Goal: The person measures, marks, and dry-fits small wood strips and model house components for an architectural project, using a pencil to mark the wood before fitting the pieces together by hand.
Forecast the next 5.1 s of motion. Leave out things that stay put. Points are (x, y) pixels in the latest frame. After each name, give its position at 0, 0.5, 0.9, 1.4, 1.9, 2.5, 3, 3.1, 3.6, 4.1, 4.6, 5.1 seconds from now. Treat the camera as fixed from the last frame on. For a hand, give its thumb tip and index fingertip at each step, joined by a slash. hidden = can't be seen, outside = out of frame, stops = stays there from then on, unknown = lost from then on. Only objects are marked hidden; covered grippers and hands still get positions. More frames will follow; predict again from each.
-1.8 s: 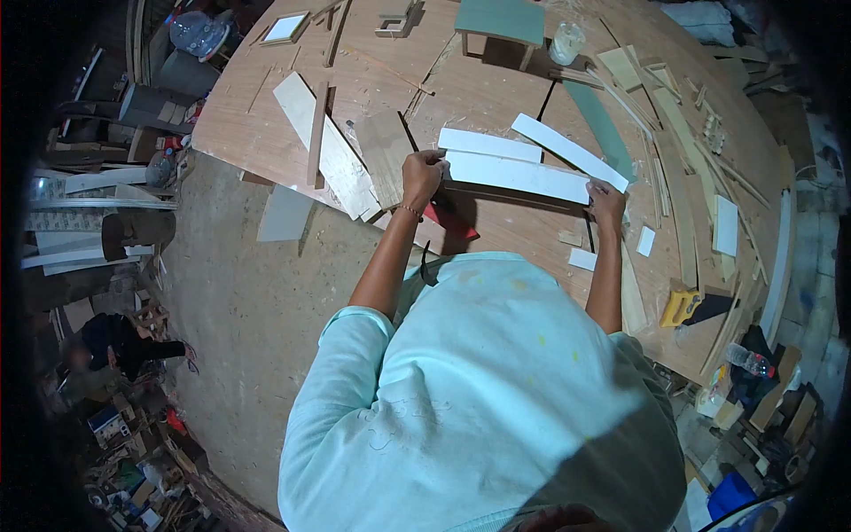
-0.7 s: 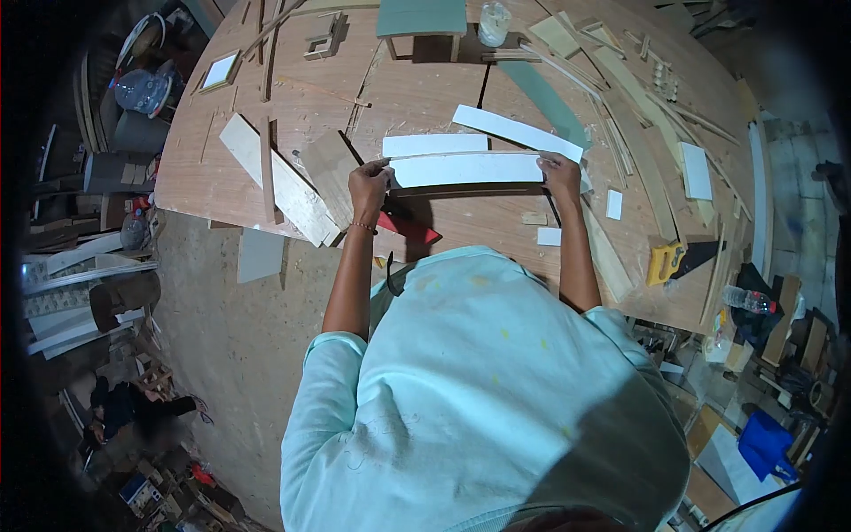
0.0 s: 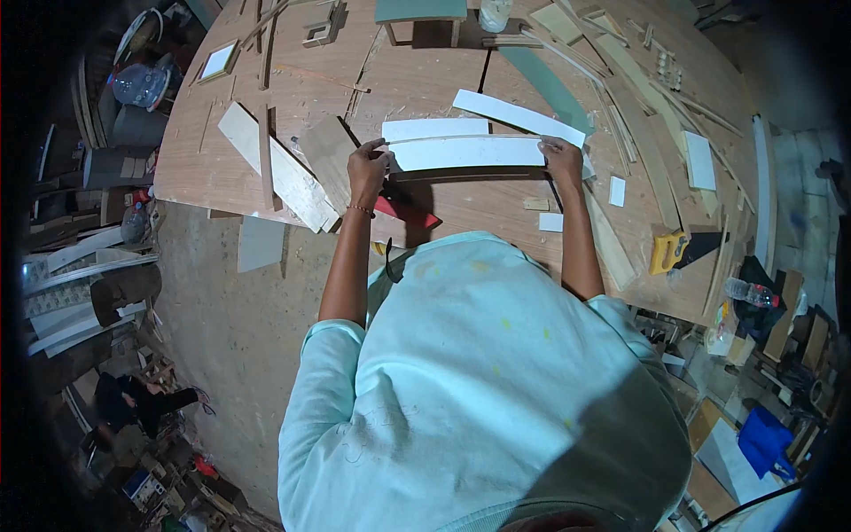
left hand: (388, 151)/(386, 143) (389, 152)/(386, 147) (388, 150)/(386, 149) (389, 147)/(387, 148) (389, 150)/(388, 152) (402, 171)/(390, 151) (401, 169)/(392, 164) (400, 168)/(392, 164) (392, 171)/(394, 155) (398, 171)/(385, 142) (396, 171)/(388, 140) (381, 155)/(380, 147)
right hand: (539, 144)/(542, 140) (538, 143)/(541, 141) (540, 144)/(543, 141) (539, 139)/(542, 138) (540, 141)/(542, 141) (468, 170)/(471, 127) (459, 161)/(453, 144) (460, 160)/(454, 145) (461, 169)/(454, 149) (463, 171)/(454, 141) (462, 170)/(454, 143) (485, 152)/(497, 133)

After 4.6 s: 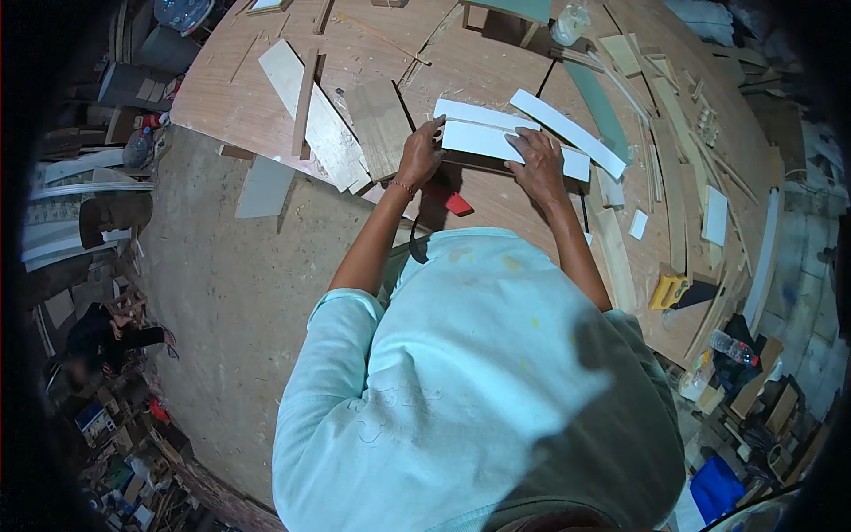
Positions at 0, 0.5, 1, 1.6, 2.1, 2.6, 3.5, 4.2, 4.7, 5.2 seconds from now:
left hand: (442, 150)/(443, 117) (432, 130)/(432, 122) (445, 131)/(438, 124) (442, 128)/(437, 123) (436, 142)/(434, 125) (447, 156)/(438, 135) (443, 154)/(439, 145) (440, 151)/(441, 144) (444, 153)/(441, 143) (440, 152)/(441, 151)
right hand: (510, 166)/(511, 138) (538, 155)/(553, 141) (584, 166)/(588, 170) (585, 162)/(588, 167) (585, 154)/(595, 148) (490, 172)/(496, 119) (481, 167)/(482, 117) (479, 168)/(476, 120) (480, 168)/(475, 121) unknown

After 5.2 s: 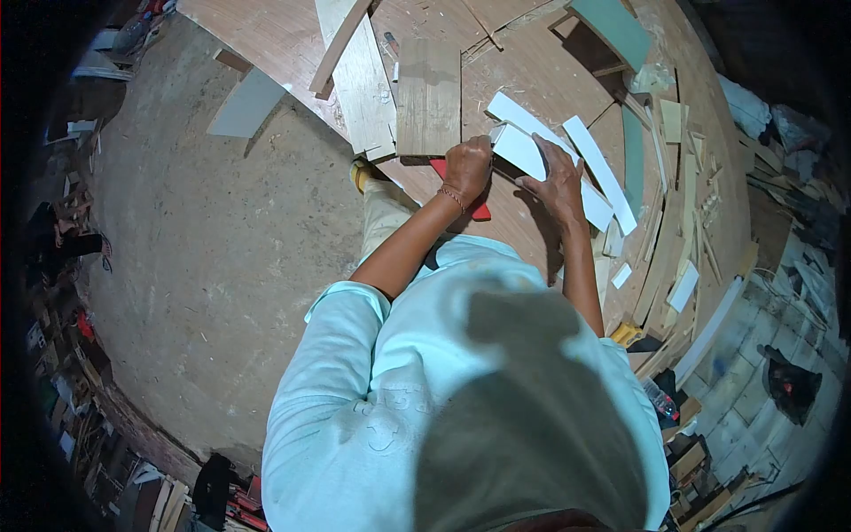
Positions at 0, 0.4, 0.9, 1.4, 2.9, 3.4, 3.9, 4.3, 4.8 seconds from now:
long white panel strip: (555, 174) (556, 174) (557, 175) hidden (566, 182) (580, 200) (579, 198) (579, 197) (576, 191)
left hand: (483, 151)/(484, 150) (483, 151)/(484, 150) (483, 151)/(485, 150) (482, 150)/(484, 148) (556, 197)/(579, 184) (587, 228)/(615, 215) stops

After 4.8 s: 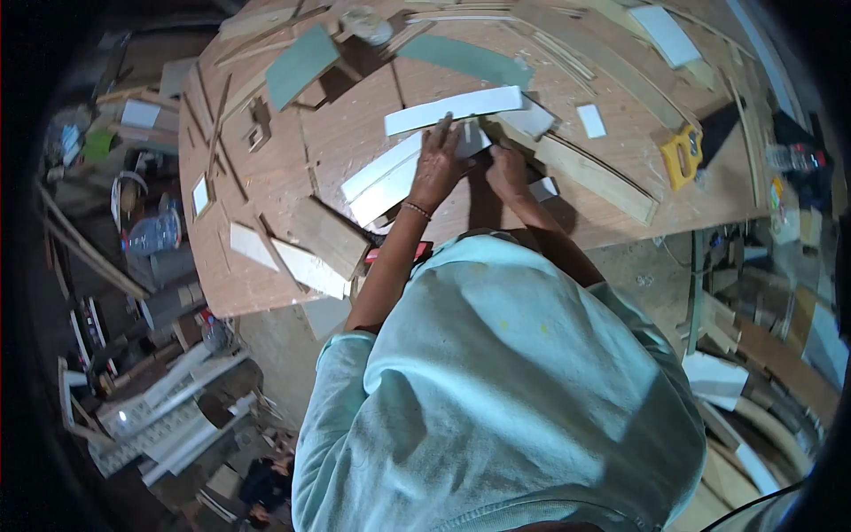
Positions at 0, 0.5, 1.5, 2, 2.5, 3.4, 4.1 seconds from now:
left hand: (472, 164)/(461, 125) (406, 210)/(368, 172) (376, 223)/(337, 188) (366, 216)/(338, 200) (355, 219)/(339, 206) stops
right hand: (492, 157)/(489, 151) (464, 142)/(471, 119) (455, 175)/(432, 129) (455, 136)/(451, 106) (483, 126)/(479, 108) stops

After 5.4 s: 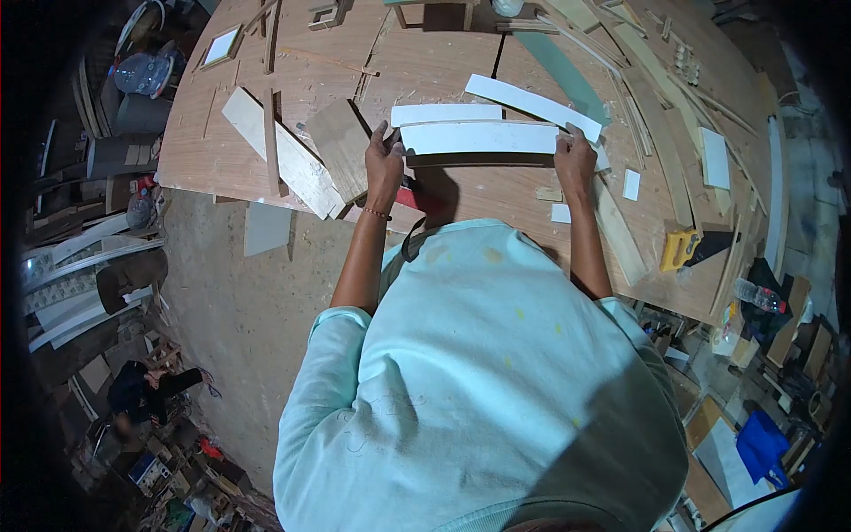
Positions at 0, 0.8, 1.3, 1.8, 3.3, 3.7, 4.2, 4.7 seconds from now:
long white panel strip: (479, 137) (481, 137) (481, 137) (481, 128) (479, 115) stops
long wooden model frame with end pieces: (479, 160) (479, 160) (479, 159) (478, 155) (476, 145) stops
left hand: (398, 145)/(386, 122) (395, 170)/(388, 147) (401, 174)/(393, 148) (402, 165)/(390, 146) (401, 154)/(388, 138) unknown
right hand: (560, 138)/(569, 126) (555, 166)/(559, 153) (547, 165)/(554, 157) (550, 159)/(549, 154) (552, 149)/(559, 139) (553, 149)/(559, 139) (553, 149)/(558, 138) (557, 147)/(564, 134)

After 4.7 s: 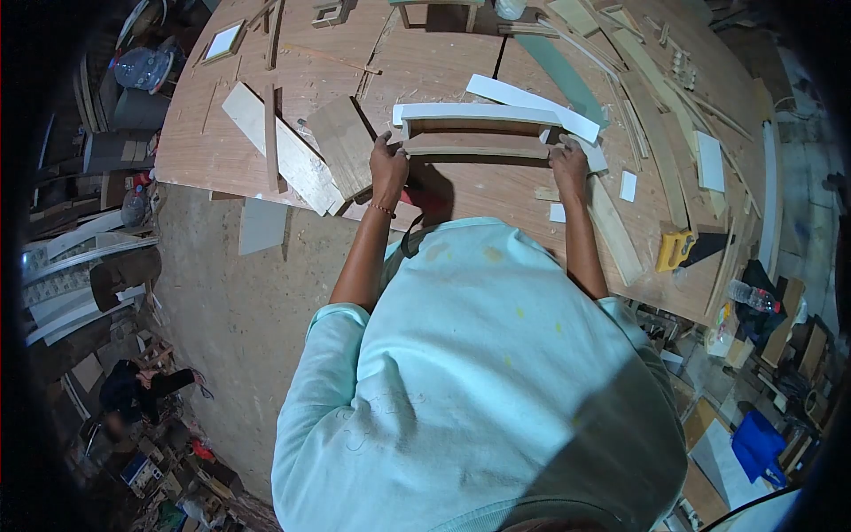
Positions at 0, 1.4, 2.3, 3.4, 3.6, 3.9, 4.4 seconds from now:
long white panel strip: (480, 113) (485, 137) stops
long wooden model frame with end pieces: (477, 140) (487, 157) stops
small white wood block: hidden hidden (609, 165) (573, 177) (537, 191) (511, 188) (511, 188)
left hand: (401, 149)/(389, 132) (390, 157)/(380, 137) (603, 172)/(617, 154) (540, 174)/(554, 162) (510, 194)/(521, 181) (483, 198)/(488, 186) (459, 156)/(467, 135)
right hand: (556, 148)/(563, 135) (556, 164)/(559, 150) (609, 177)/(617, 166) (571, 183)/(586, 174) (531, 199)/(545, 185) (544, 196)/(546, 180) (531, 189)/(539, 174)

